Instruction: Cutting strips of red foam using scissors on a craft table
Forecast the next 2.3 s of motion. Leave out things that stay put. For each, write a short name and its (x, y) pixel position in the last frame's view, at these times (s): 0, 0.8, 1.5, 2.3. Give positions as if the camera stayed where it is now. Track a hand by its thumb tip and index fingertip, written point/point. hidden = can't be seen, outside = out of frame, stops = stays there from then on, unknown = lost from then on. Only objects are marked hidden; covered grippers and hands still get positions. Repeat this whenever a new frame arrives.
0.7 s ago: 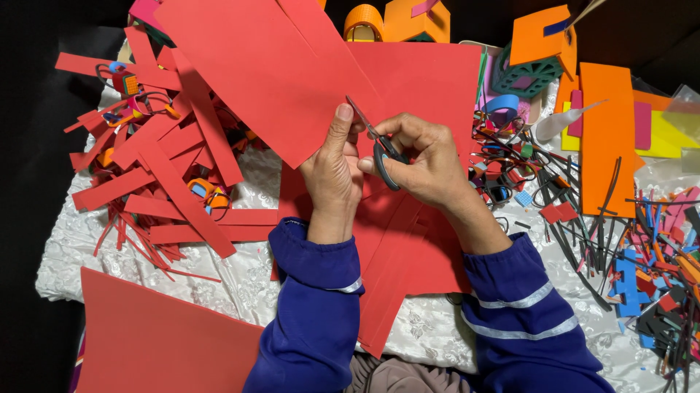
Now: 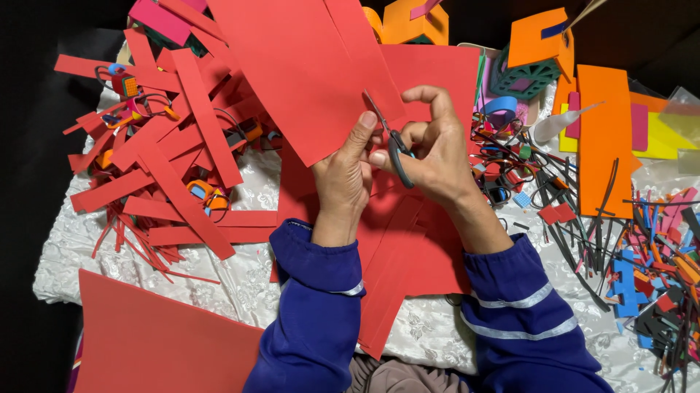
black-handled scissors: (392, 139) (400, 131) (401, 125) (401, 123)
red foam sheet: (308, 68) (329, 67) (339, 68) (326, 66)
left hand: (374, 103)/(361, 100) (387, 124)/(351, 90) (387, 125)/(349, 92) (387, 130)/(387, 129)
right hand: (374, 158)/(399, 99) (383, 144)/(419, 78) stops

